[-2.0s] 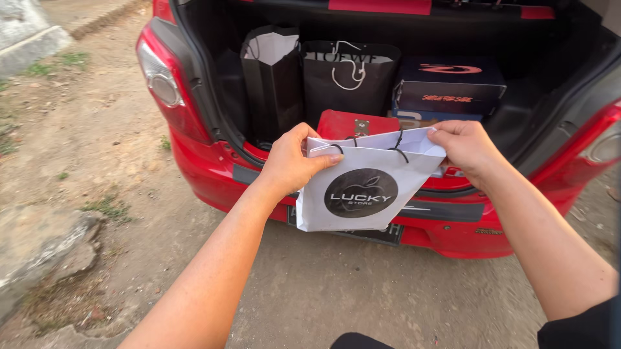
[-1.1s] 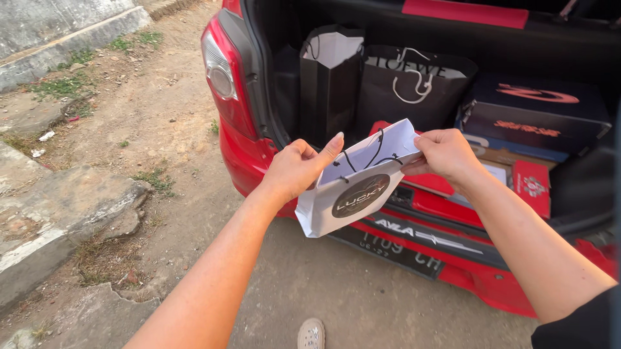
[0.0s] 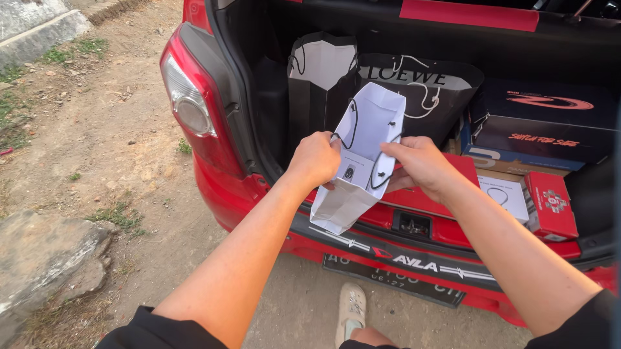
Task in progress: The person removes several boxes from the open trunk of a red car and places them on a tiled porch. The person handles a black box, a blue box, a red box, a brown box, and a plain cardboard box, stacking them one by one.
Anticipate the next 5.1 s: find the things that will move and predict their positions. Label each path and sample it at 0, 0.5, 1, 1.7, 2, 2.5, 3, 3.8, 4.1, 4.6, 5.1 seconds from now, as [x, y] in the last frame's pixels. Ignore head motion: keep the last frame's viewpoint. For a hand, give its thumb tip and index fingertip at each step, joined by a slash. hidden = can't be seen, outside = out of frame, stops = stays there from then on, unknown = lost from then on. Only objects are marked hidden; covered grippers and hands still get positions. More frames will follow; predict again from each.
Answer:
white Lucky Store paper bag: [360, 163] [365, 128] [358, 142] [350, 165] [350, 165] [358, 154] stops
left hand: [337, 140]/[340, 149] [351, 109]/[348, 116] [346, 133]/[342, 135] [345, 166]/[339, 162] [350, 158]/[341, 157] [340, 137]/[332, 136] [339, 122]/[334, 120] [407, 134]/[398, 127] [452, 146]/[438, 136] [520, 166]/[501, 154] [559, 164]/[532, 154]
right hand: [383, 144]/[377, 154] [388, 115]/[381, 120] [376, 130]/[374, 136] [365, 155]/[363, 156] [367, 151]/[367, 153] [386, 134]/[386, 133] [424, 123]/[423, 119] [545, 160]/[540, 153] outside outside outside

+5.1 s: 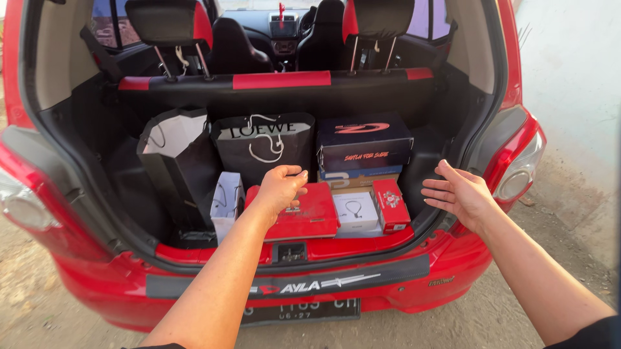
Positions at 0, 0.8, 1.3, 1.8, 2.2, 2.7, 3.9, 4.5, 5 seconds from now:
black shoebox with orange logo: [364, 140] [364, 140] [364, 140] [364, 140] [364, 140] [360, 146] [362, 145] [365, 127] [366, 108]
left hand: [305, 174]/[300, 171] [315, 128]/[311, 131] [320, 127]/[316, 131] [322, 120]/[316, 127] [323, 120]/[318, 128] [326, 128]/[312, 137] [332, 132]/[315, 140] [333, 109]/[319, 116] [328, 88]/[308, 100]
right hand: [443, 160]/[437, 171] [433, 122]/[427, 142] [430, 124]/[425, 144] [423, 108]/[418, 130] [413, 105]/[411, 125] [403, 112]/[402, 130] [398, 118]/[389, 130] [403, 103]/[393, 114] [410, 85]/[400, 95]

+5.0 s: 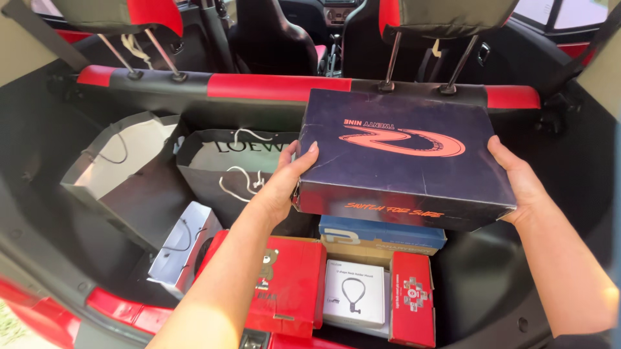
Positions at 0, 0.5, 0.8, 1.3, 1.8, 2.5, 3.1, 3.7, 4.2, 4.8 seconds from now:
black shoebox with orange logo: [402, 157] [382, 189] [377, 220] [334, 302] [207, 346] outside hidden hidden hidden hidden
left hand: [314, 146]/[296, 145] [273, 178]/[269, 185] [254, 214]/[266, 211] [159, 343]/[220, 300] outside unknown
right hand: [493, 137]/[469, 147] [479, 161]/[455, 171] [490, 190]/[456, 196] [467, 250]/[432, 248] [329, 245]/[308, 254] outside outside unknown

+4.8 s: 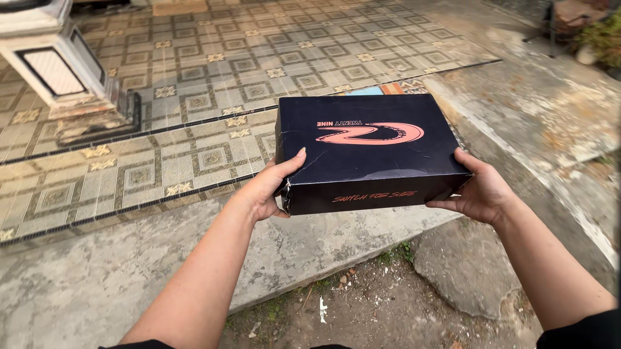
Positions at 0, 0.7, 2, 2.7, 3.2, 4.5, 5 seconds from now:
black shoebox with orange logo: [369, 151] [336, 163] [312, 189] [304, 195] [317, 208] [302, 222] [302, 222]
left hand: [304, 152]/[289, 155] [284, 183]/[272, 190] [264, 216]/[253, 214] [261, 213]/[254, 211] [279, 216]/[274, 212] [261, 182]/[251, 184] [261, 167]/[252, 166]
right hand: [457, 148]/[438, 159] [408, 158]/[403, 166] [368, 187]/[367, 191] [341, 189]/[340, 191] [347, 203]/[350, 203] [339, 167]/[342, 169] [350, 148]/[350, 151]

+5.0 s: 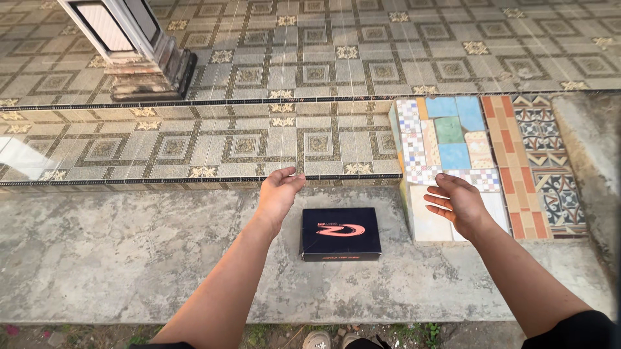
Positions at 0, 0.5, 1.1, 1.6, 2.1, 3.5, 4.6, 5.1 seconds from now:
left hand: [303, 176]/[294, 169] [338, 142]/[326, 136] [405, 122]/[394, 118] [483, 127]/[474, 124] [566, 168]/[562, 166] unknown
right hand: [439, 178]/[437, 179] [482, 154]/[476, 157] [554, 155]/[540, 158] outside outside unknown

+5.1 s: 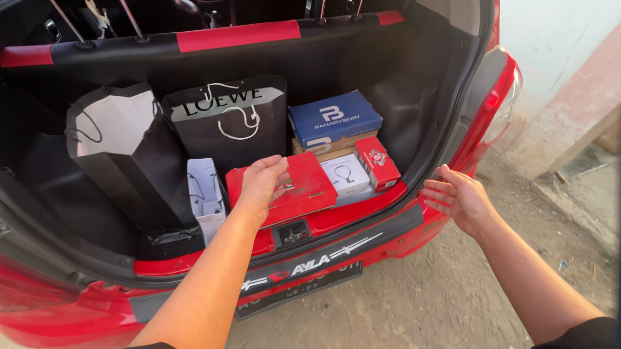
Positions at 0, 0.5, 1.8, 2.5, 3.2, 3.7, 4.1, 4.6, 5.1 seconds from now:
blue Panarybody shoebox: [334, 121] [334, 121] [334, 121] [334, 121] [332, 111] [333, 113] [336, 101] [341, 78] [348, 53]
left hand: [284, 161]/[281, 158] [314, 139]/[306, 138] [299, 88]/[294, 93] [299, 92]/[293, 99] [304, 113]/[289, 125] [310, 115]/[309, 126] [313, 103]/[311, 116] [313, 80]/[297, 94] [310, 57]/[295, 70]
right hand: [445, 166]/[435, 171] [453, 133]/[442, 140] [406, 87]/[402, 100] [381, 75]/[380, 88] [364, 89]/[364, 104] [361, 93]/[358, 109] [364, 79]/[359, 96] [375, 60]/[371, 73] [389, 41]/[379, 50]

